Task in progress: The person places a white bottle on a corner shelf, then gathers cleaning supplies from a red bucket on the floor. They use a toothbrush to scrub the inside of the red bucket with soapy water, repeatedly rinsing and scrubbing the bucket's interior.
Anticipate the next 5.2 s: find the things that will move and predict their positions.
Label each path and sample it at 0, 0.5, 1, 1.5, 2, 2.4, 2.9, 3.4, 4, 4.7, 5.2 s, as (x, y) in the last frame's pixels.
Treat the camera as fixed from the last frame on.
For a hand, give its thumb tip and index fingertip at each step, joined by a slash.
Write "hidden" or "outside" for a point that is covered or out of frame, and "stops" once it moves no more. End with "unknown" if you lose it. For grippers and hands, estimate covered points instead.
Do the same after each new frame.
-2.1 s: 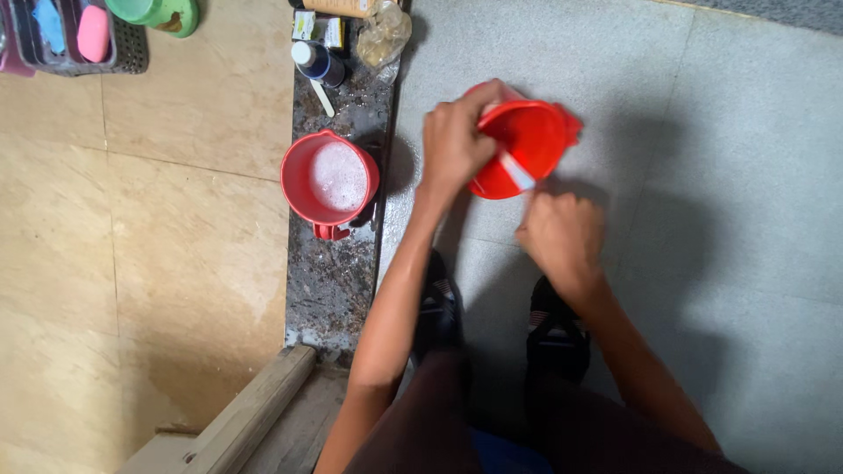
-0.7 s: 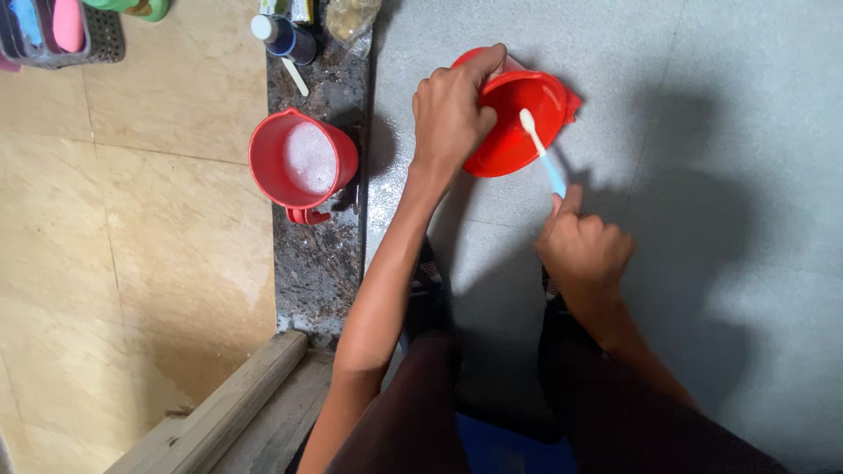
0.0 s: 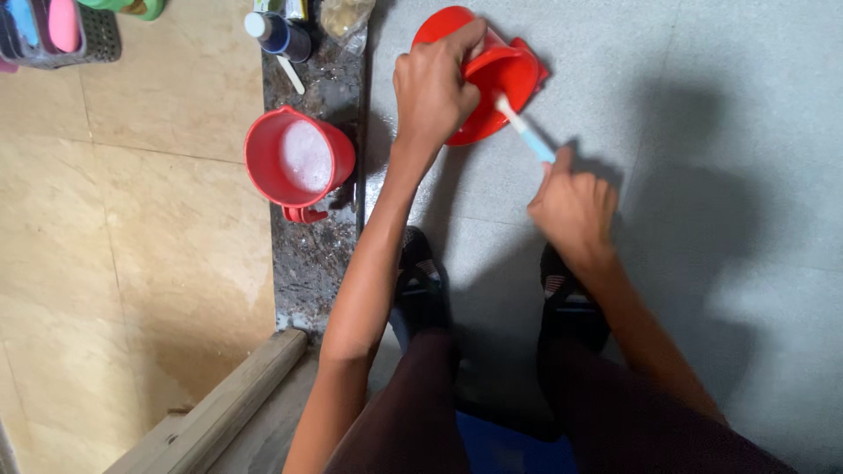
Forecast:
bright red plastic mug with a white sticker: (479, 76) (492, 62) (486, 70) (489, 61) (486, 55) (483, 65) (515, 100) (518, 109) (491, 121) (472, 118) (501, 105)
light blue and white toothbrush: (531, 137) (541, 115) (526, 136) (502, 150) (505, 157) (575, 94) (545, 99) (523, 134) (508, 145) (493, 158) (487, 150)
left hand: (464, 78)/(469, 56) (454, 72)/(456, 48) (443, 85)/(433, 72) (457, 96)/(455, 82) (448, 90)/(440, 85) (446, 95)/(439, 86) (485, 76)/(467, 68) (512, 70)/(528, 48) (491, 70)/(489, 70) (454, 168)/(436, 160) (472, 71)/(485, 44)
right hand: (551, 166)/(564, 159) (544, 158)/(560, 148) (533, 171)/(550, 155) (518, 182)/(528, 181) (527, 187)/(536, 179) (600, 131)/(614, 136) (551, 133)/(567, 132) (538, 144)/(558, 162) (525, 153)/(542, 157) (503, 156)/(501, 182) (501, 163)/(515, 167)

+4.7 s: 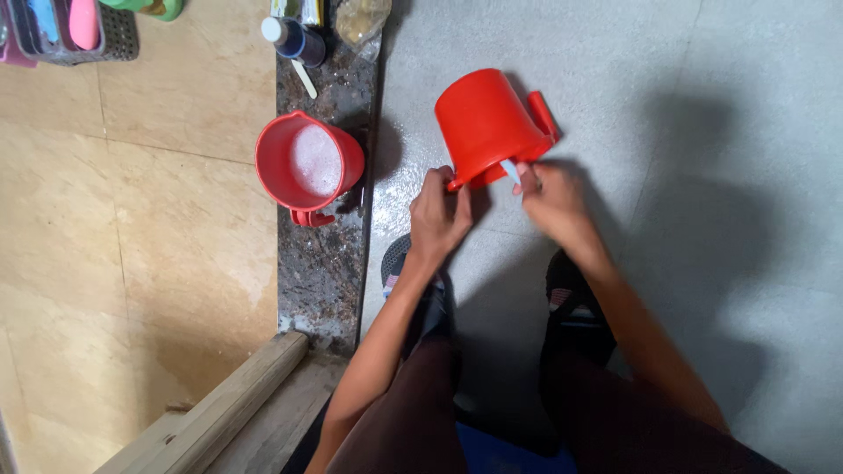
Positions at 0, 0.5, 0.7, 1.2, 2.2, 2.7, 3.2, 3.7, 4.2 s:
bright red plastic mug with a white sticker: (491, 126) (522, 115) (523, 118) (544, 126) (546, 129) (544, 125) (526, 105) (516, 102) (521, 100)
light blue and white toothbrush: (510, 169) (505, 160) (525, 152) (535, 180) (519, 211) (525, 216) (540, 215) (569, 125) (545, 121)
left hand: (470, 176)/(453, 166) (495, 81)/(510, 55) (511, 81)/(530, 52) (583, 92)/(601, 81) (572, 87)/(586, 84) (582, 83)/(596, 82) (601, 107)/(610, 112) (554, 87)/(568, 78) (568, 81)/(584, 75)
right hand: (520, 166)/(517, 192) (518, 173)/(532, 178) (547, 183)/(559, 186) (554, 196)/(559, 218) (530, 230)/(541, 255) (541, 240)/(541, 257) (549, 251)/(554, 255) (575, 146)/(594, 154) (553, 149)/(556, 157)

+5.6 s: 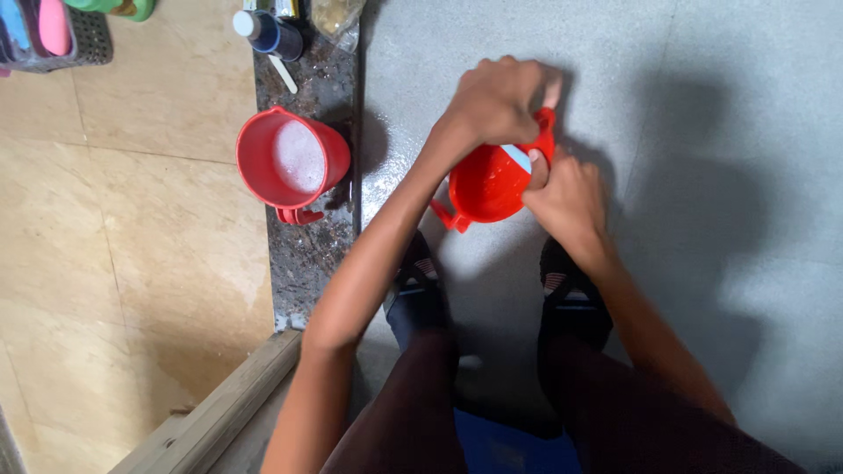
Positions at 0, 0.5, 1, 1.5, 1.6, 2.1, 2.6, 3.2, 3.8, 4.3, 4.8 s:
bright red plastic mug with a white sticker: (498, 165) (496, 158) (504, 131) (515, 136) (521, 138) (514, 125) (507, 122) (506, 114) (511, 83) (520, 69) (523, 68)
light blue and white toothbrush: (518, 157) (493, 191) (532, 159) (499, 170) (489, 184) (488, 167) (511, 177) (540, 157) (530, 125) (539, 109) (561, 111)
left hand: (532, 125)/(543, 99) (452, 162)/(457, 113) (507, 119)/(544, 62) (528, 86)/(496, 113) (542, 89)/(509, 113) (560, 60)/(536, 67) (578, 76)/(556, 79) (539, 67)/(514, 76) (547, 21)/(518, 40) (553, 9)/(537, 13) (566, 17)/(547, 16)
right hand: (537, 151)/(550, 171) (505, 193)/(526, 192) (548, 165)/(566, 166) (509, 192)/(505, 160) (497, 189)/(483, 167) (509, 195)/(494, 162) (527, 192)/(517, 161) (552, 191)/(535, 153) (541, 167)/(541, 129) (557, 161)/(558, 108) (576, 152)/(580, 116)

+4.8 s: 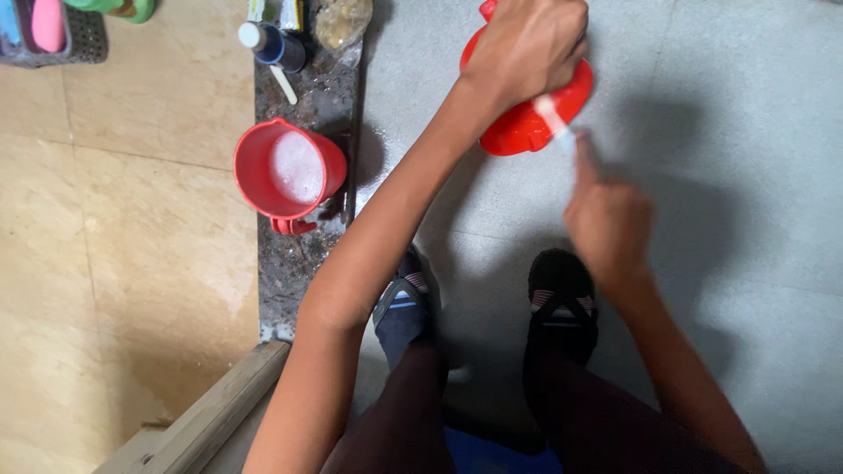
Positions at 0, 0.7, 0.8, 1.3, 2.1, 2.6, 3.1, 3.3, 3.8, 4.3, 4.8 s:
bright red plastic mug with a white sticker: (528, 90) (517, 88) (518, 84) (520, 88) (521, 90) (524, 88) (521, 102) (607, 165) hidden hidden hidden
light blue and white toothbrush: (561, 132) (509, 170) (508, 169) (573, 133) (510, 175) (563, 171) (569, 177) (672, 219) hidden hidden hidden
left hand: (572, 44)/(553, 43) (563, 41)/(544, 40) (562, 41)/(546, 41) (565, 44)/(547, 42) (560, 41)/(540, 39) (558, 23)/(543, 26) (509, 25)/(488, 53) (576, 70)/(556, 103) unknown
right hand: (574, 172)/(578, 138) (526, 193)/(524, 159) (523, 195)/(520, 159) (576, 168)/(587, 134) (522, 198)/(522, 223) (569, 199)/(573, 212) (583, 210)/(588, 213) (669, 259)/(660, 257) unknown

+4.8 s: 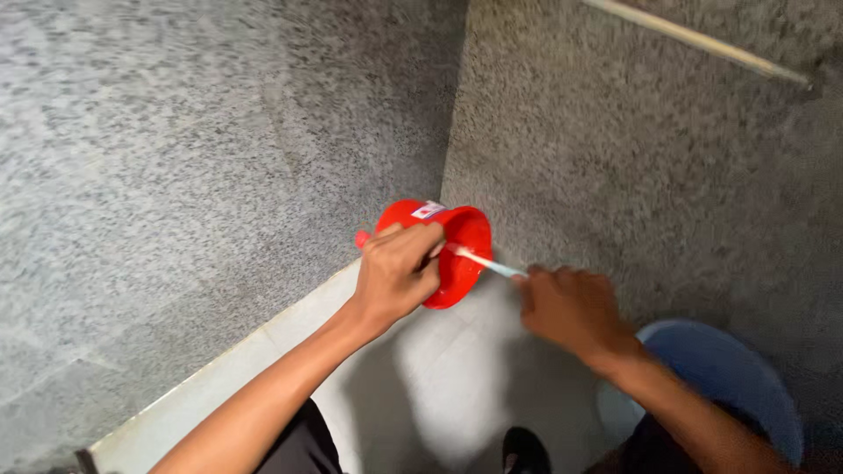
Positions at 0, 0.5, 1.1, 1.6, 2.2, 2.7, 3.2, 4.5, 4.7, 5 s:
bright red plastic mug with a white sticker: (437, 246) (420, 272) (416, 268) (413, 261) (414, 261) (412, 255) (409, 268) (420, 288) (418, 283) (411, 283)
light blue and white toothbrush: (497, 267) (486, 273) (485, 280) (490, 254) (515, 254) (520, 248) (492, 264) (480, 261) (481, 276) (467, 316)
left hand: (428, 250)/(427, 248) (386, 285)/(382, 291) (380, 288)/(374, 297) (382, 290)/(376, 298) (391, 288)/(384, 295) (398, 291)/(395, 290) (401, 300)/(401, 299) (393, 298)/(382, 306) stops
right hand: (518, 279)/(536, 284) (511, 286)/(527, 291) (509, 293)/(522, 293) (517, 271)/(529, 270) (541, 267)/(554, 269) (548, 256)/(563, 263) (517, 271)/(535, 275) (510, 270)/(514, 256) (507, 286)/(520, 277) (498, 326)/(521, 336)

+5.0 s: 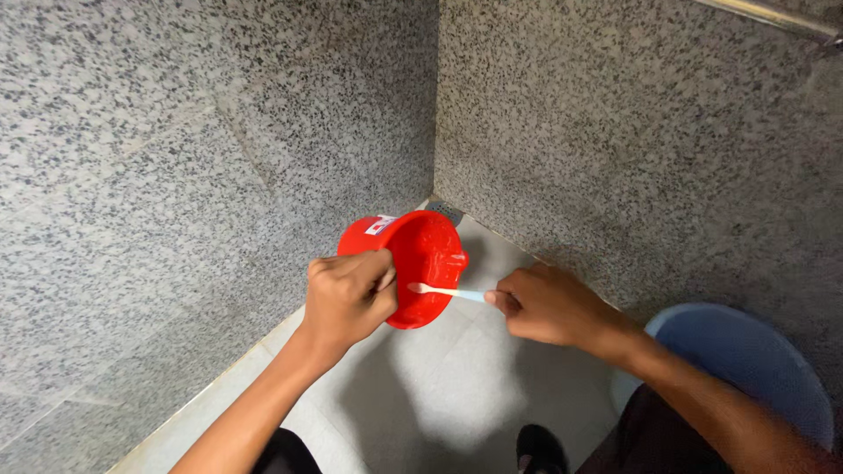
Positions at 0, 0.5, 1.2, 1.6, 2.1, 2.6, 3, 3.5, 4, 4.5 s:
bright red plastic mug with a white sticker: (404, 263) (403, 242) (384, 228) (389, 229) (384, 229) (394, 233) (409, 239) (410, 243) (402, 239) (406, 252)
light blue and white toothbrush: (465, 294) (474, 249) (467, 265) (483, 235) (466, 283) (445, 315) (488, 239) (444, 275) (467, 241) (456, 256)
left hand: (382, 275)/(372, 286) (404, 288)/(395, 287) (385, 271)/(377, 278) (387, 272)/(377, 280) (381, 266)/(373, 274) (383, 269)/(376, 276) (405, 291)/(399, 289) (396, 284)/(388, 286) (377, 270)/(373, 271) (396, 265)/(381, 281)
right hand: (497, 304)/(521, 314) (489, 268)/(516, 269) (499, 287)/(496, 285) (509, 255)/(528, 250) (494, 301)/(490, 302) (465, 335)/(481, 348) (497, 251)/(530, 263) (455, 288)/(477, 285) (484, 258)/(511, 267) (442, 269)/(473, 289)

